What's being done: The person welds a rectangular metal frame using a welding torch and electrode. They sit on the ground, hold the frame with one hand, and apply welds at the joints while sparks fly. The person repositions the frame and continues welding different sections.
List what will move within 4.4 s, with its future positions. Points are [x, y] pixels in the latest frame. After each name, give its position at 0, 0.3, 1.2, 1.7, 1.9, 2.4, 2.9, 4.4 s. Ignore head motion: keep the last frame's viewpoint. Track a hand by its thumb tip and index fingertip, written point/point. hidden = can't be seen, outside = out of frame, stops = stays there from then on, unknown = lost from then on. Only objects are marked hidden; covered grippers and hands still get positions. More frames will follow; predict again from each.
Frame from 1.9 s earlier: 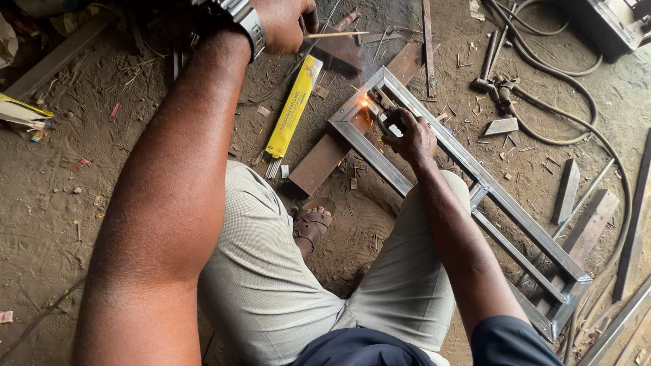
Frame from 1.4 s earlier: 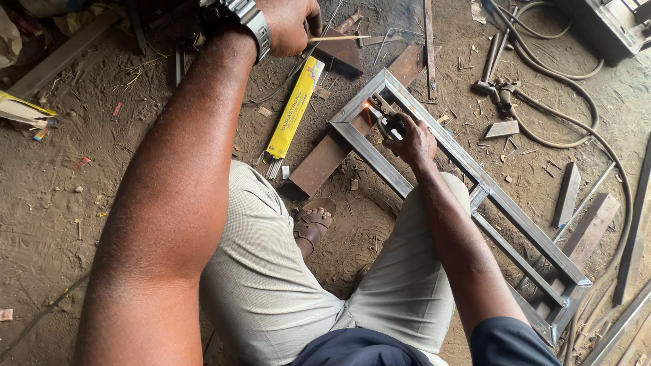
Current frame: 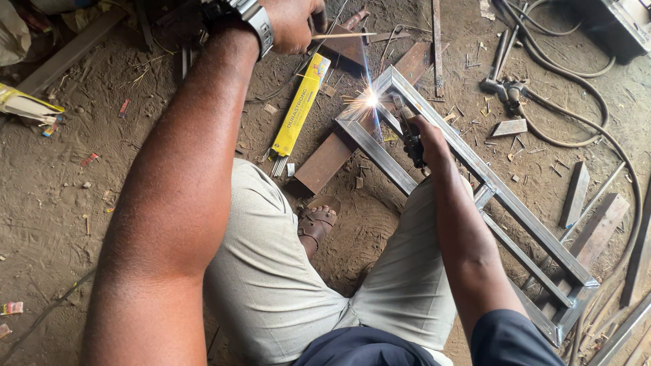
black electrode holder with cable: [409, 130] [395, 113] [396, 118] [396, 117] [395, 118] [399, 113] [395, 119] [393, 118]
right hand: [404, 120]/[404, 124] [394, 141]/[411, 109] [390, 144]/[411, 110] [390, 144]/[408, 110] [389, 144]/[407, 109] [391, 140]/[414, 108] [388, 144]/[408, 111] [387, 141]/[406, 111]

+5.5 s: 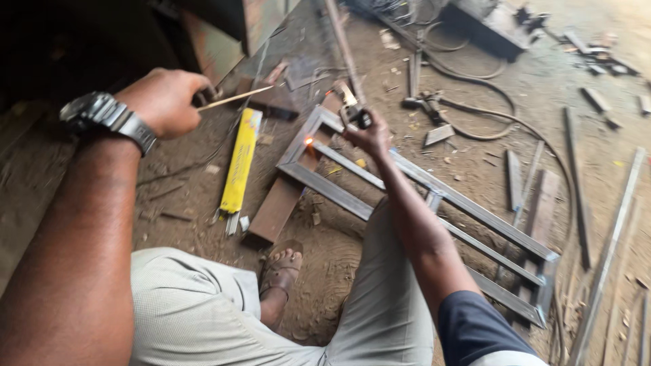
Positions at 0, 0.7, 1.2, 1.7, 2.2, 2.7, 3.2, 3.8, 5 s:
black electrode holder with cable: [355, 111] [345, 119] [343, 119] [342, 118] [341, 120] [342, 121] [342, 122] stops
thin tan stick: [234, 99] [256, 93] [261, 99] stops
left hand: [189, 112]/[210, 97] [202, 124]/[225, 112] [210, 122]/[230, 113] [216, 120]/[233, 115] [220, 121]/[234, 117] stops
right hand: [341, 129]/[356, 110] [337, 139]/[351, 111] [335, 139]/[349, 111] [334, 139]/[347, 115] [340, 140]/[347, 117] [338, 139]/[347, 118] [335, 139]/[348, 119] [336, 142]/[348, 119] [341, 145]/[348, 124]

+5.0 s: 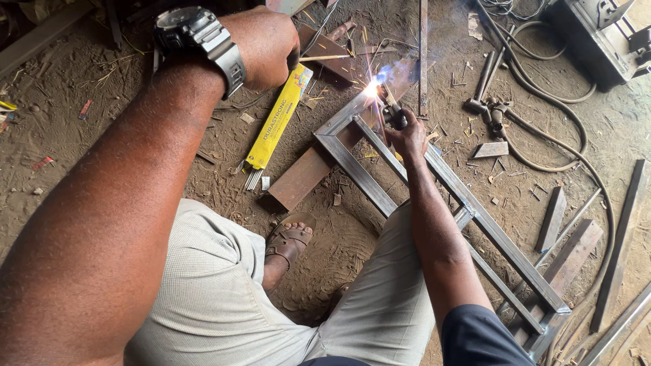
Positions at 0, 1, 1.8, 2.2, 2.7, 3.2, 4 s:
black electrode holder with cable: [393, 112] [394, 114] [393, 115] [394, 116] [398, 111] [481, 124] [498, 145]
thin tan stick: [323, 58] [322, 58] [321, 57] [320, 57] [304, 66] [272, 78] [379, 42]
left hand: [273, 67]/[285, 67] [278, 68]/[284, 68] [272, 65]/[280, 66] [271, 65]/[278, 66] [253, 69]/[271, 68] [238, 72]/[239, 62] [350, 42]/[350, 32]
right hand: [381, 131]/[396, 111] [382, 132]/[395, 114] [381, 134]/[398, 111] [382, 135]/[398, 112] [388, 119]/[403, 113] [484, 114]/[478, 103] [475, 161]/[505, 161]

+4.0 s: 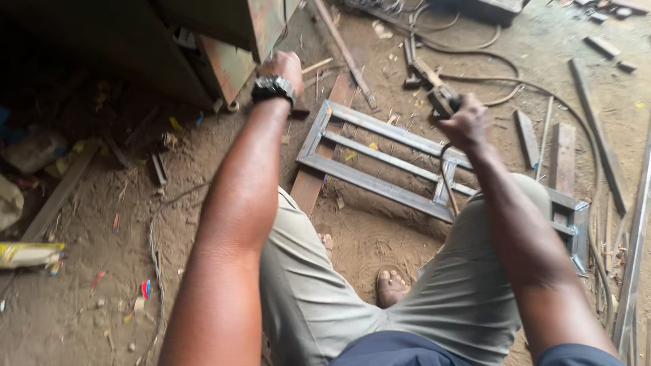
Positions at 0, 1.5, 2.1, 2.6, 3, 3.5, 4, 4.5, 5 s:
black electrode holder with cable: [440, 95] [417, 119] [399, 116] [408, 112] [420, 100] [403, 134] [398, 134] [394, 136] [418, 141]
thin tan stick: [315, 66] hidden hidden [194, 123] [342, 60] [331, 76] [342, 87] [344, 95] [281, 86]
grey welding electrode: hidden [268, 219] [244, 241] [230, 141] [336, 76] [277, 116] [286, 117] [279, 120] [315, 88]
left hand: [295, 76]/[292, 70] [265, 236]/[265, 235] [217, 283]/[212, 278] [192, 197]/[191, 193] [330, 112]/[323, 119] [304, 109]/[292, 109] [314, 114]/[299, 115] [315, 117]/[301, 113] [293, 93]/[257, 90]
right hand: [430, 114]/[454, 103] [421, 147]/[432, 114] [402, 141]/[411, 112] [411, 138]/[423, 112] [417, 126]/[429, 109] [400, 159]/[405, 146] [398, 158]/[400, 148] [395, 161]/[396, 145] [437, 145]/[408, 148]

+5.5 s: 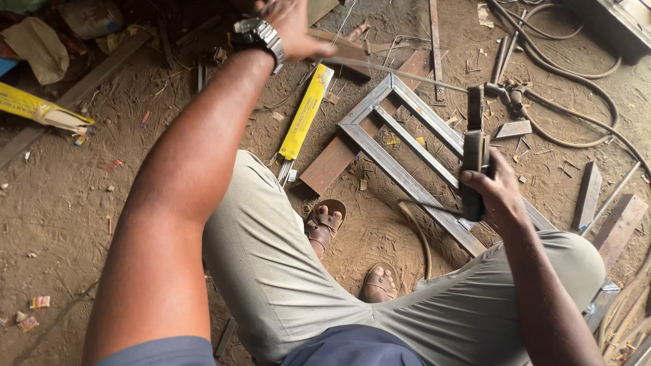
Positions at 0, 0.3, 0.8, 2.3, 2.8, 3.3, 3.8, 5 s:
black electrode holder with cable: [474, 155] [444, 176] [417, 180] [417, 188] [418, 190] [418, 191] [417, 190] [422, 187]
thin tan stick: [309, 69] [292, 84] stops
grey welding electrode: [392, 71] [391, 125] [371, 127] [368, 138] [367, 138] [369, 140] [368, 138] [372, 133]
left hand: [314, 52]/[293, 10] [257, 66]/[257, 65] [252, 68]/[251, 72] [259, 66]/[255, 69] [256, 70]/[254, 69] [258, 69]/[258, 65] [264, 77]/[263, 72] [257, 73]/[255, 71]
right hand: [463, 177]/[468, 157] [433, 213]/[463, 179] [412, 215]/[437, 175] [413, 219]/[434, 182] [414, 222]/[434, 184] [411, 224]/[435, 186] [410, 221]/[432, 185] [410, 217]/[434, 181]

